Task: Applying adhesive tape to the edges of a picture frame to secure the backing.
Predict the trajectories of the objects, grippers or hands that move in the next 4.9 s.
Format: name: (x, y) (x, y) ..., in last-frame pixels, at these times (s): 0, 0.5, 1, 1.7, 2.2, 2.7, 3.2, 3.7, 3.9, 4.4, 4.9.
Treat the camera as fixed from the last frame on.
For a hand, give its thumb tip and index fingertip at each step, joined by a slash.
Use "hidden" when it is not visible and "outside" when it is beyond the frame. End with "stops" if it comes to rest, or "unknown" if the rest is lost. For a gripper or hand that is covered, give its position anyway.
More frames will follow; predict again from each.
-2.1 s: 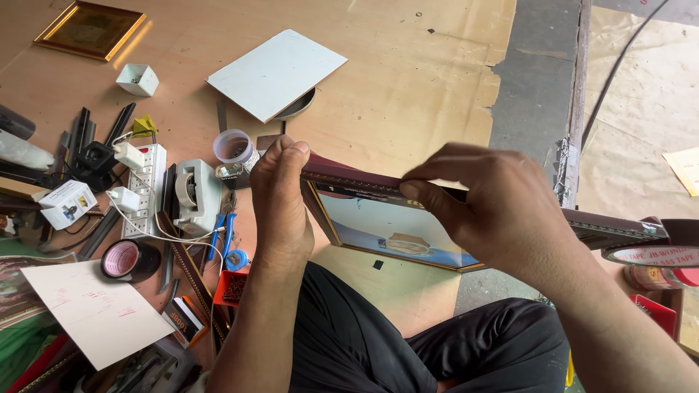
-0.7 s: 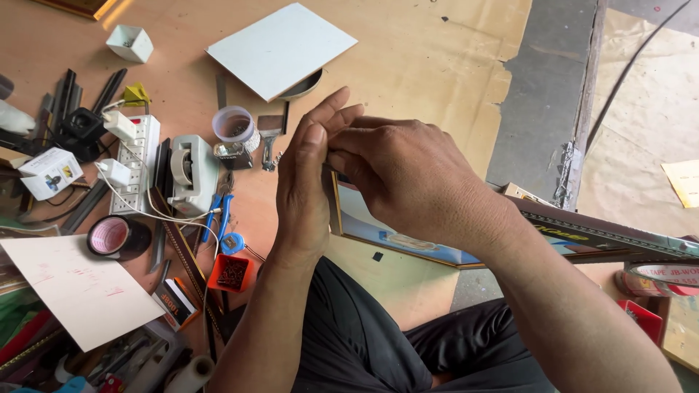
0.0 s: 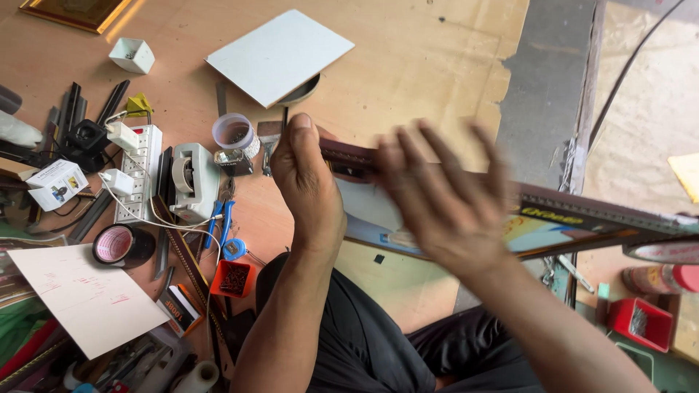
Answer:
maroon-edged picture frame: (459, 213) (401, 201) (403, 193) (379, 213) (384, 220) (427, 238) stops
maroon tape roll: (666, 247) (666, 247) (666, 247) (666, 247) (666, 247) (667, 313) outside outside outside outside outside
pale green utility knife: (575, 273) (575, 273) (575, 273) (548, 278) (579, 309) (615, 333) outside outside outside outside outside
left hand: (299, 120)/(327, 148) (292, 124)/(303, 145) (420, 175)/(423, 170) (613, 243)/(587, 211) (572, 233)/(559, 197) (656, 284)/(643, 274) outside/(669, 289) outside outside outside outside
right hand: (387, 166)/(386, 138) (635, 238)/(663, 207) (620, 317)/(649, 307) (545, 271)/(549, 274) (559, 319)/(564, 309) (592, 336)/(579, 329) outside/(661, 359) (633, 309)/(635, 312) (615, 294)/(625, 304) outside outside

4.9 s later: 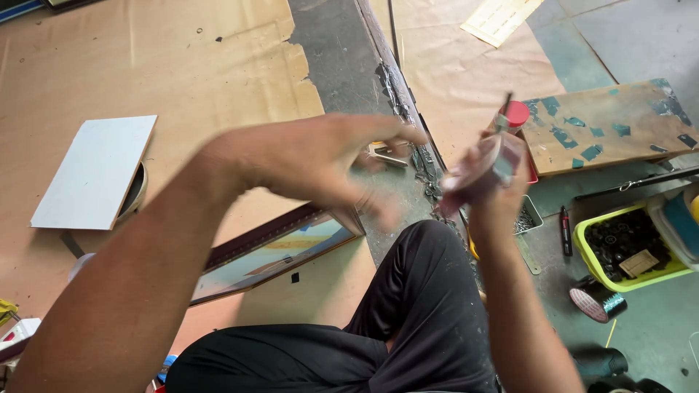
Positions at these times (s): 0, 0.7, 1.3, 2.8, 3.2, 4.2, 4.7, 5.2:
maroon-edged picture frame: (257, 251) (210, 265) (288, 269) (256, 233) (261, 242) (213, 247) (203, 261) (170, 276)
maroon tape roll: (481, 175) (515, 185) (503, 197) stops
pale green utility knife: (501, 118) (534, 188) (505, 292) stops
pale green cloth rag: hidden hidden hidden hidden (300, 195) (199, 186) (137, 180) (328, 218)
left hand: (388, 224)/(418, 139) (309, 199)/(321, 170) (311, 218)/(330, 198) (52, 243)/(60, 227) (28, 140)/(102, 163) outside/(53, 126) (46, 179)/(92, 189) outside
right hand: (476, 146)/(484, 140) (529, 197)/(560, 193) outside unknown

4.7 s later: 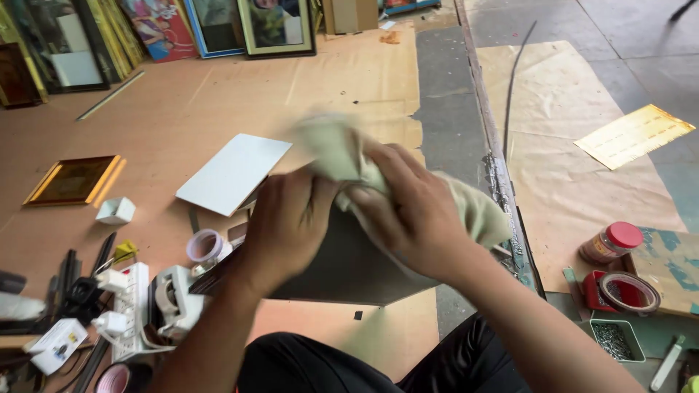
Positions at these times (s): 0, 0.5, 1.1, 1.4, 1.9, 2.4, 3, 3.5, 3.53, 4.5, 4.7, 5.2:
maroon-edged picture frame: (339, 260) (320, 247) (333, 278) (363, 267) (351, 272) (329, 286) (304, 287) (299, 281) (296, 270) (354, 331) (429, 385) outside
pale green cloth rag: (399, 186) (469, 260) (488, 301) (533, 244) (434, 211) (507, 286) (456, 252) (360, 254) (371, 261) (625, 302) (669, 334) outside
left hand: (332, 167)/(331, 181) (250, 202)/(240, 209) (212, 236)/(211, 230) (219, 279)/(217, 266) (320, 237)/(315, 232) (224, 266)/(229, 253) (184, 267)/(180, 251) (257, 236)/(251, 231) (248, 235)/(244, 229) (165, 296)/(160, 271) (216, 321)/(221, 302) (281, 325)/(277, 336)
right hand: (388, 191)/(385, 161) (412, 266)/(429, 240) (489, 280)/(486, 264) (523, 228)/(516, 210) (327, 224)/(330, 182) (480, 304)/(490, 266) (437, 254)/(436, 220) (310, 276)/(332, 251) (324, 282)/(344, 256) (611, 276)/(624, 249) (636, 292)/(627, 276) outside

